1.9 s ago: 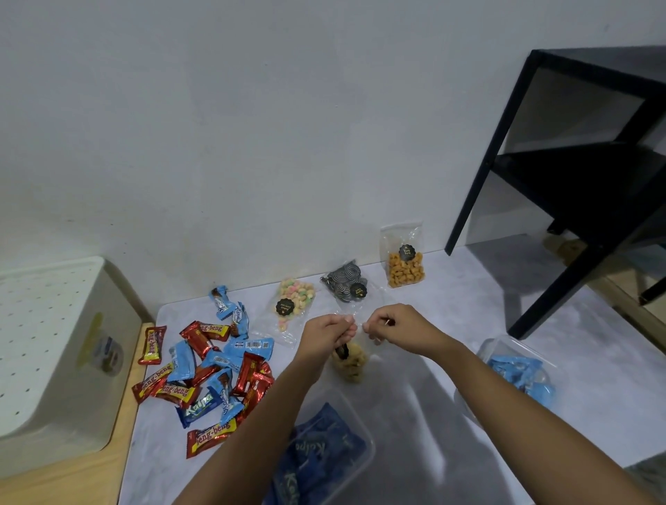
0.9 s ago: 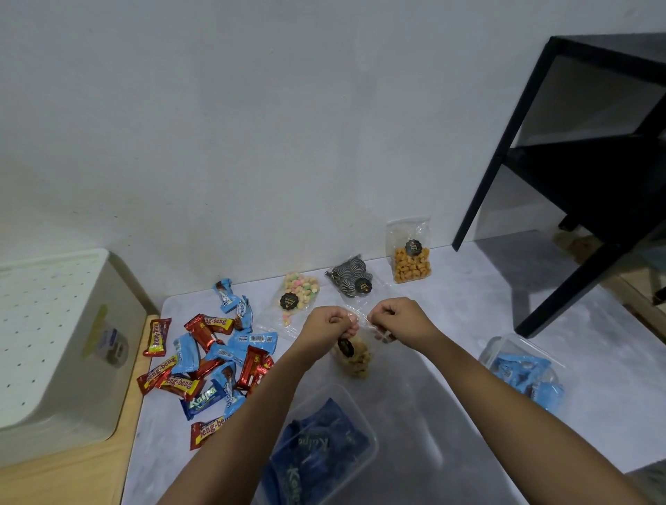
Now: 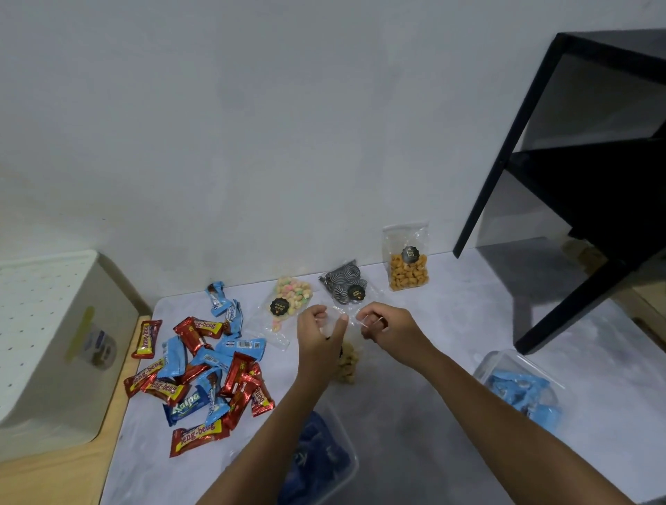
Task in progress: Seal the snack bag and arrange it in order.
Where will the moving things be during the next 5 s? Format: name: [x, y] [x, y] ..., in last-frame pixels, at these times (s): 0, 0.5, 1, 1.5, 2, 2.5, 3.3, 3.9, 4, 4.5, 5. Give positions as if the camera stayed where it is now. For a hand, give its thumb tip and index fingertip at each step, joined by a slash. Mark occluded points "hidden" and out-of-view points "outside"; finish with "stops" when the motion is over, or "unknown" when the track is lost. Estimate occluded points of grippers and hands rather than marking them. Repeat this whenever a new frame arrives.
clear bag of pale yellow snacks: [344, 352] [408, 317] [433, 279] [428, 283] stops
clear bag of dark cookies: [349, 286] [349, 286] [349, 286] [349, 286] [347, 310] [341, 321] [354, 316] [349, 345] [346, 349] stops
left hand: [345, 318]/[330, 309] [424, 317]/[380, 283] [448, 278]/[408, 249] [396, 285]/[384, 268] [352, 306]/[344, 284] [326, 284]/[320, 273] [328, 295]/[329, 288] [318, 298]/[326, 301] [318, 300]/[326, 302] [308, 302]/[315, 304] [313, 302]/[320, 304]
right hand: [372, 330]/[359, 324] [423, 282]/[420, 276] [440, 248]/[437, 242] [450, 265]/[445, 245] [360, 334]/[372, 339] [360, 295]/[362, 294] [389, 296]/[388, 292] [379, 307]/[379, 311] [374, 312]/[375, 317] [358, 309]/[359, 315] [353, 306]/[347, 312]

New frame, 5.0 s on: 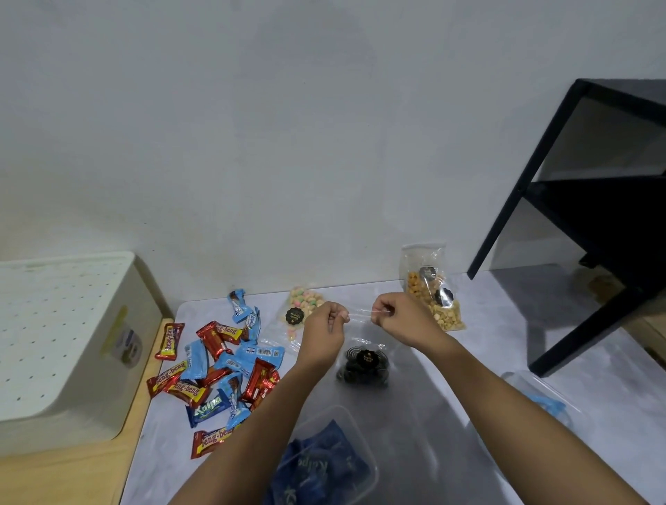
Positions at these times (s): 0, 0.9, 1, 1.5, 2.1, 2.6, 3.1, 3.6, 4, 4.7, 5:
clear bag of dark cookies: [364, 356] [361, 360] [363, 362] [356, 359] [362, 357] [370, 350] [371, 347] [370, 345] [372, 344] stops
left hand: [339, 312]/[346, 314] [339, 316]/[348, 318] [340, 317]/[349, 320] [339, 316]/[345, 320] [348, 317]/[350, 320] [360, 312]/[358, 325] [361, 314]/[365, 318] [361, 316]/[363, 317] [361, 315]/[366, 316] [367, 317]/[371, 318] [358, 310]/[365, 311]
right hand: [377, 318]/[372, 323] [354, 317]/[358, 324] [359, 316]/[358, 322] [354, 322]/[351, 325] [369, 321]/[365, 317] [373, 318]/[368, 313] [372, 315]/[369, 317] [384, 314]/[377, 319] [375, 319]/[378, 320] [394, 313]/[386, 318] [382, 304]/[379, 312]

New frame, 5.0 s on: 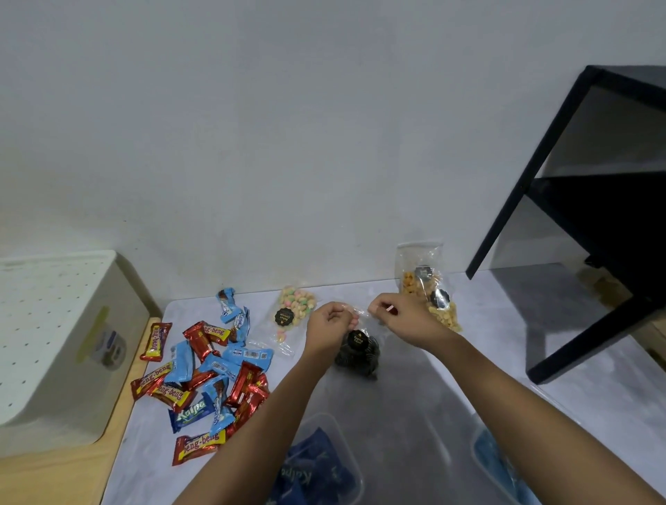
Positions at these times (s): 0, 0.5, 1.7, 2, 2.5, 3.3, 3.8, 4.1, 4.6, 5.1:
clear bag of dark cookies: [358, 347] [365, 322] [373, 283] [369, 279] stops
clear bag of pastel candies: [288, 314] [288, 314] [292, 307] [289, 316] [288, 307] [319, 338] stops
left hand: [348, 313]/[354, 316] [367, 320]/[347, 291] [297, 306]/[285, 293] [273, 328]/[267, 302] [281, 318]/[276, 296] [307, 328]/[310, 326] [292, 311]/[296, 308] [289, 305]/[294, 307] [296, 307]/[303, 307] [303, 303]/[306, 305]
right hand: [372, 309]/[368, 316] [382, 277]/[375, 274] [364, 287]/[362, 278] [296, 340]/[299, 327] [293, 329]/[300, 314] [327, 309]/[325, 301] [344, 309]/[343, 310] [347, 308]/[339, 312] [331, 315]/[333, 315] [331, 309]/[329, 311]

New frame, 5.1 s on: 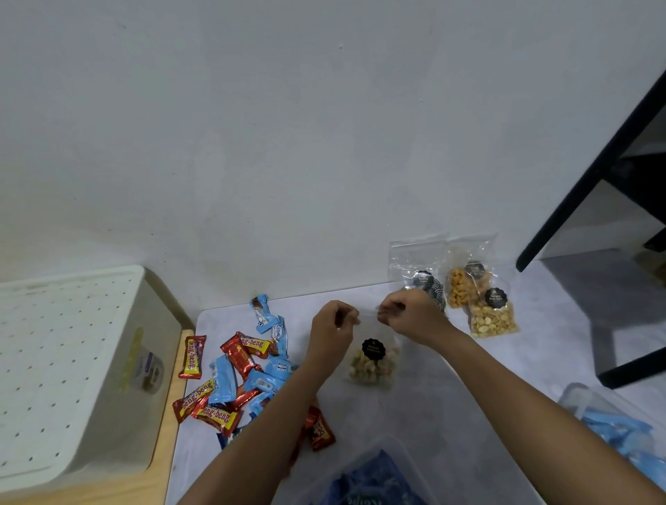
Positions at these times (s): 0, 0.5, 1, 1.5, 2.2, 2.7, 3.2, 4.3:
clear bag of pastel candies: [374, 353] [368, 351] [362, 352] [366, 356] [366, 355] [363, 359] [359, 361] [449, 319]
left hand: [350, 312]/[354, 314] [350, 309]/[352, 314] [343, 308]/[350, 312] [350, 312]/[348, 318] [360, 312]/[366, 328] [356, 323]/[361, 328] [355, 324]/[361, 330] [458, 328]/[410, 292]
right hand: [383, 318]/[384, 322] [363, 312]/[371, 317] [383, 310]/[368, 321] [400, 319]/[390, 325] [385, 323]/[384, 324] [377, 319]/[387, 333] [376, 316]/[372, 327] [458, 292]/[455, 282]

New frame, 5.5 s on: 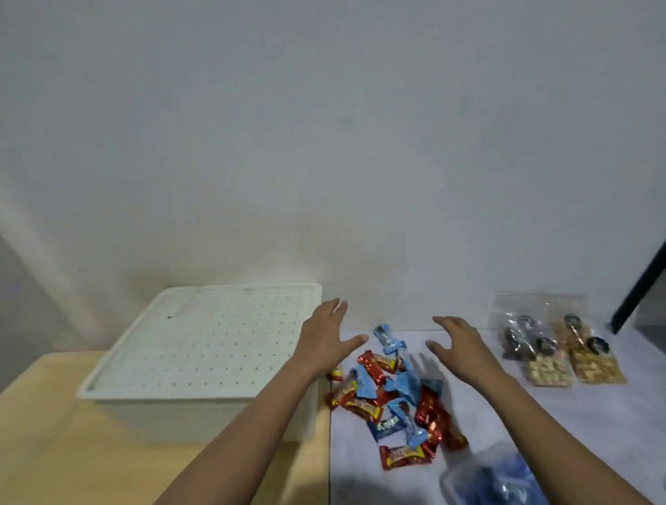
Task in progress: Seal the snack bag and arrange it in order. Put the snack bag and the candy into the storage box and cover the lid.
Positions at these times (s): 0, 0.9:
white perforated box lid: [216, 338] [275, 338]
left hand: [371, 332]/[349, 295] [137, 375]/[120, 348]
right hand: [429, 340]/[436, 315] [264, 373]/[306, 349]

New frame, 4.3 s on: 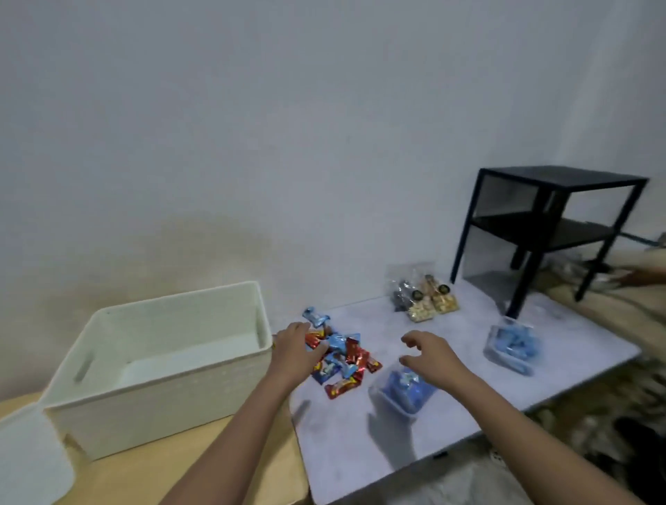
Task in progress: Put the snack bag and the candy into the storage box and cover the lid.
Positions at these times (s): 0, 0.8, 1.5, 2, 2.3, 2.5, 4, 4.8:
clear bag of dark cookies: [403, 291] [403, 291] [403, 291] [406, 284] [396, 259] [371, 253] [238, 303] [252, 306]
clear bag of pastel candies: [418, 303] [418, 303] [418, 303] [421, 298] [398, 274] [367, 266] [238, 322] [248, 321]
left hand: [323, 342]/[306, 325] [429, 285]/[418, 279] [411, 276]/[397, 279] [408, 280]/[410, 276] [388, 262]/[391, 259] [351, 246]/[356, 243] [222, 307]/[221, 303] [247, 273]/[245, 272]
right hand: [398, 359]/[399, 341] [486, 292]/[484, 285] [421, 270]/[411, 264] [411, 259]/[411, 262] [394, 243]/[394, 242] [370, 226]/[370, 224] [250, 286]/[247, 288] [295, 271]/[291, 270]

